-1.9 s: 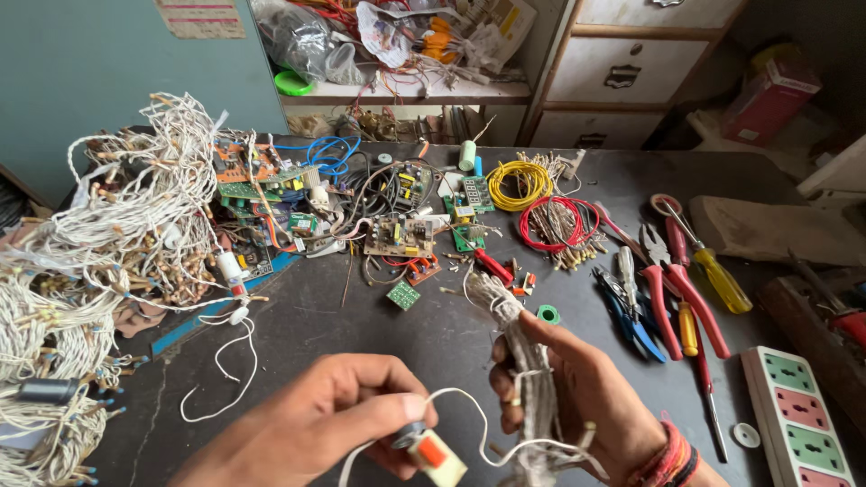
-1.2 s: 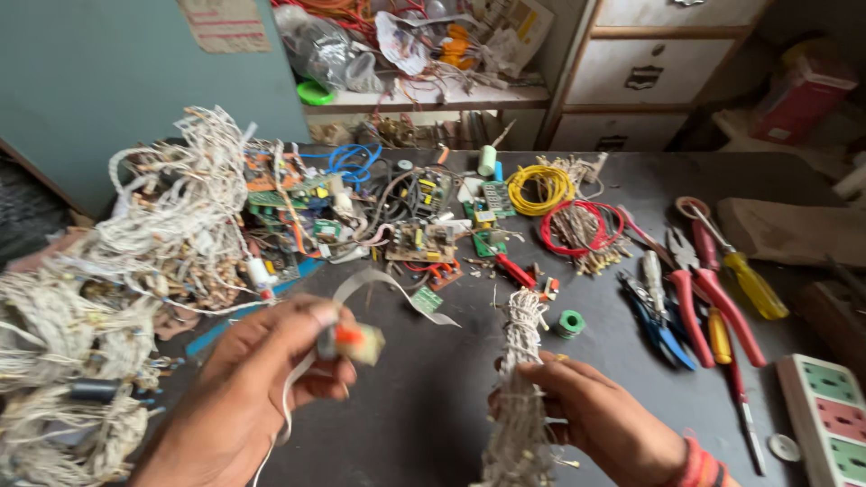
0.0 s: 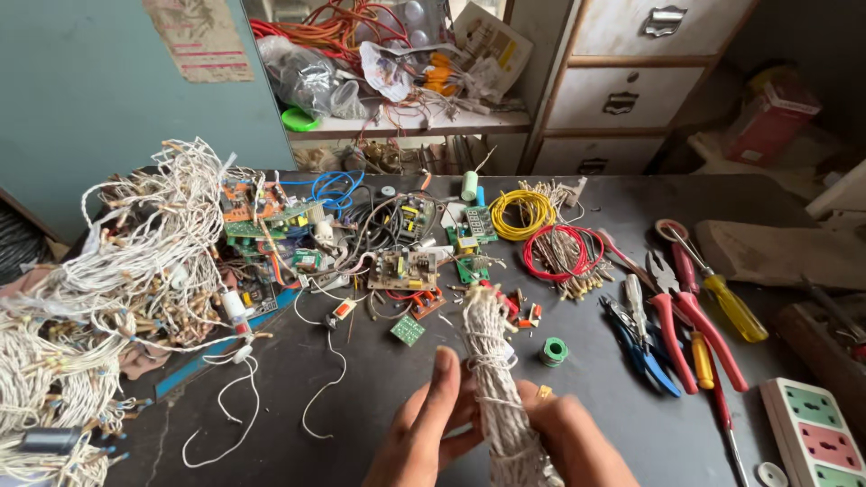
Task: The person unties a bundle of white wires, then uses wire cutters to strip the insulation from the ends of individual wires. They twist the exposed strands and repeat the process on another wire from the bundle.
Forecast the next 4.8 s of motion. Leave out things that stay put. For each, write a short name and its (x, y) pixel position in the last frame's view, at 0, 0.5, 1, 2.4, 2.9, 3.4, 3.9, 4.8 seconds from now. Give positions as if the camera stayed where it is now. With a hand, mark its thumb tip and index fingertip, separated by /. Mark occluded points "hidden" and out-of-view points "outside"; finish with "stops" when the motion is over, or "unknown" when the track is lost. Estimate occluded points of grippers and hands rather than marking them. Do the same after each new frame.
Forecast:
bundle of white string-light wires: (501, 399) (484, 380) (505, 386) (479, 394) (469, 408) (466, 406) (462, 405) (490, 407)
left hand: (455, 366)/(479, 374) (509, 428)/(473, 364) (518, 423)/(472, 358) (454, 390)/(497, 380) (446, 368)/(478, 377) (442, 379)/(476, 351) (444, 383)/(484, 368) (491, 375)/(497, 372)
right hand: (518, 416)/(501, 388) (534, 383)/(514, 370) (543, 374)/(520, 351) (508, 395)/(518, 372) (538, 399)/(541, 397) (528, 408)/(515, 378) (530, 395)/(520, 381) (599, 351)/(580, 331)

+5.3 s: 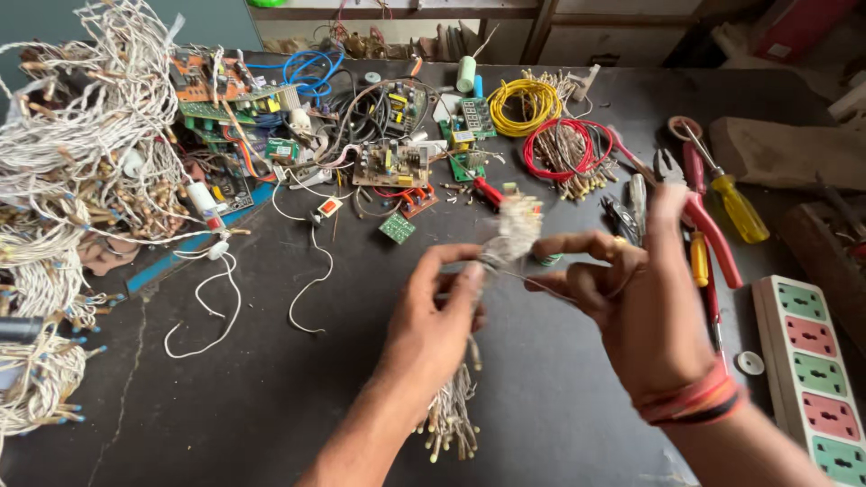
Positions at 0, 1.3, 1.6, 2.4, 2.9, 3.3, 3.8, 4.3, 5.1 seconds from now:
bundle of white string-light wires: (476, 311) (498, 309) (472, 325) (473, 299) (432, 305) (443, 309) (419, 286) (473, 365) (348, 279)
left hand: (480, 269)/(482, 256) (443, 255)/(445, 255) (450, 281)/(440, 269) (488, 290)/(470, 281) (459, 296)/(449, 269) (461, 307)/(413, 236) (420, 253)/(439, 274) (461, 366)/(461, 349) (375, 252)/(369, 271)
right hand: (612, 222)/(565, 243) (523, 277)/(494, 263) (496, 301)/(470, 274) (571, 260)/(553, 260) (571, 237)/(582, 200) (580, 247)/(574, 229) (546, 301)/(584, 203) (548, 272)/(525, 276) (557, 352)/(552, 356)

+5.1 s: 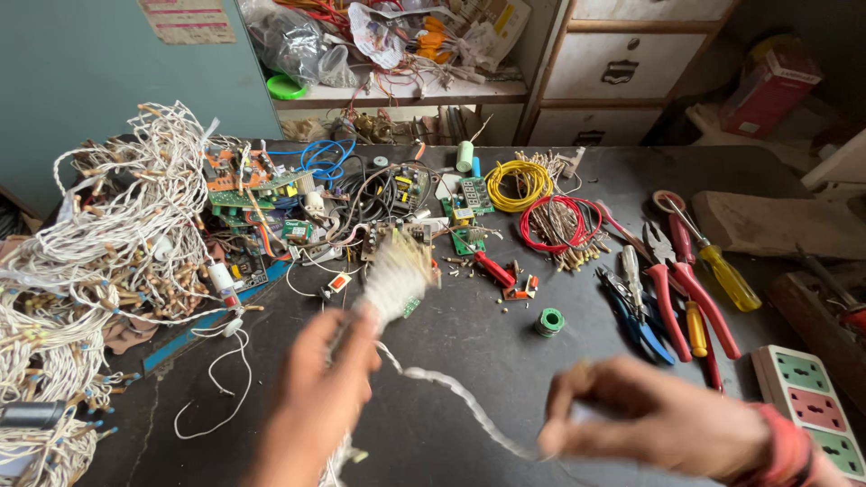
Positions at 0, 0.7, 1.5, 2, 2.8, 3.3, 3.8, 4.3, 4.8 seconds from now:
bundle of white string-light wires: (355, 352) (330, 379) (451, 381) (435, 375) (433, 393) stops
left hand: (382, 323)/(374, 341) (407, 380)/(343, 306) (446, 337)/(463, 338) (446, 360)/(411, 320) (441, 360)/(436, 345) (471, 407)/(473, 360) (480, 382)/(468, 366) (482, 375)/(466, 375) (468, 371)/(452, 373)
right hand: (562, 427)/(558, 431) (710, 239)/(709, 301) (500, 381)/(486, 404) (525, 355)/(529, 386) (489, 467)/(478, 429) (525, 370)/(503, 379) (531, 349)/(517, 353) (522, 373)/(506, 352) (530, 369)/(522, 341)

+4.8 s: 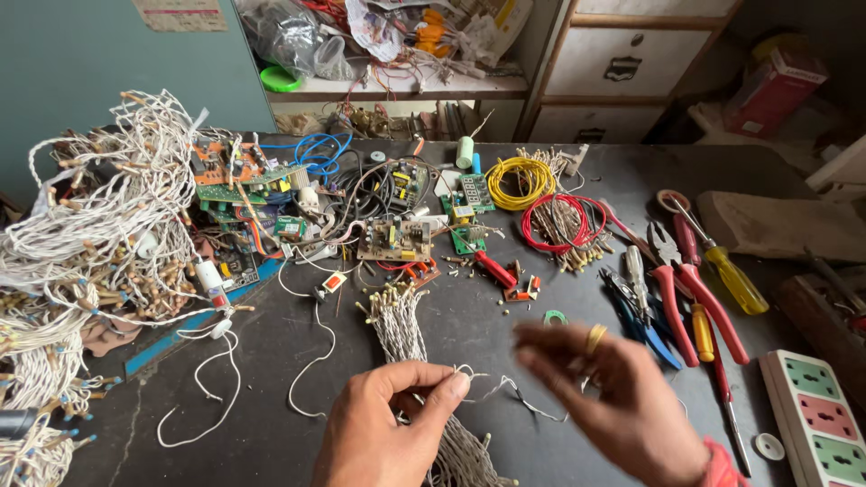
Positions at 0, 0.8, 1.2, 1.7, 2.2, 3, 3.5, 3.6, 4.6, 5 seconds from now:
left hand: (467, 376)/(451, 377) (476, 358)/(476, 351) (469, 369)/(473, 374) (459, 361)/(460, 354) (451, 355)/(446, 352) (461, 370)/(446, 337) (463, 379)/(448, 339) (466, 378)/(445, 340) (459, 390)/(446, 347) (480, 388)/(463, 387)
right hand: (531, 373)/(523, 344) (503, 404)/(487, 377) (510, 376)/(499, 364) (494, 396)/(485, 341) (508, 369)/(500, 365) (503, 373)/(486, 355) (498, 377)/(486, 361) (494, 371)/(483, 359) (486, 382)/(478, 384) (514, 368)/(485, 374)

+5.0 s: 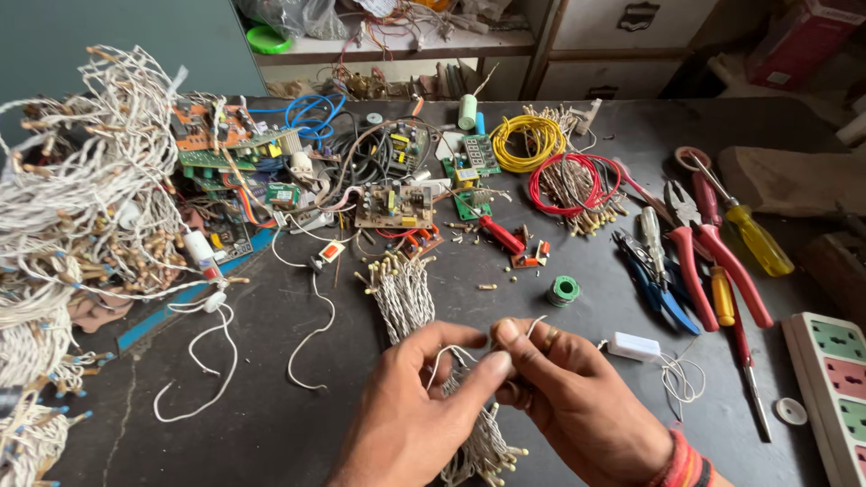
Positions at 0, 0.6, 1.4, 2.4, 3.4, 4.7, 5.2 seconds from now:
blue-handled wire stripper: (656, 288) (656, 288) (656, 288) (659, 290) (556, 328) (520, 345) (524, 344)
left hand: (487, 358)/(470, 357) (472, 334)/(460, 337) (479, 335)/(469, 341) (483, 333)/(474, 341) (483, 342)/(477, 340) (488, 332)/(481, 341) (492, 327)/(486, 341)
right hand: (522, 337)/(492, 344) (499, 355)/(473, 331) (650, 277)/(672, 263) (653, 316)/(673, 281) (505, 346)/(500, 336) (510, 363)/(512, 308) (526, 382)/(531, 362)

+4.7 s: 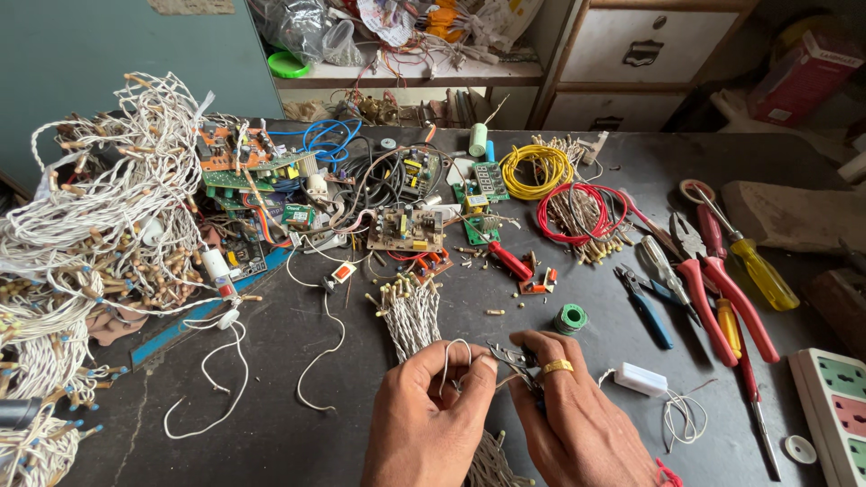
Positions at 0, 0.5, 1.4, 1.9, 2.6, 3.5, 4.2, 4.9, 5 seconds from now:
blue-handled wire stripper: (528, 372) (531, 370) (580, 344) (539, 368) (526, 371) (547, 361) (620, 338) stops
left hand: (495, 356)/(487, 366) (499, 352)/(493, 365) (499, 356)/(492, 359) (487, 360)/(492, 361) (493, 359)/(498, 360) (510, 359)/(506, 363) (502, 363)/(488, 350) stops
right hand: (516, 389)/(518, 333) (531, 409)/(537, 388) (524, 360)/(525, 363) (538, 391)/(527, 333) (536, 405)/(528, 320) (565, 390)/(548, 367) (532, 368)/(515, 361) (528, 361)/(518, 348) (525, 362)/(516, 347)

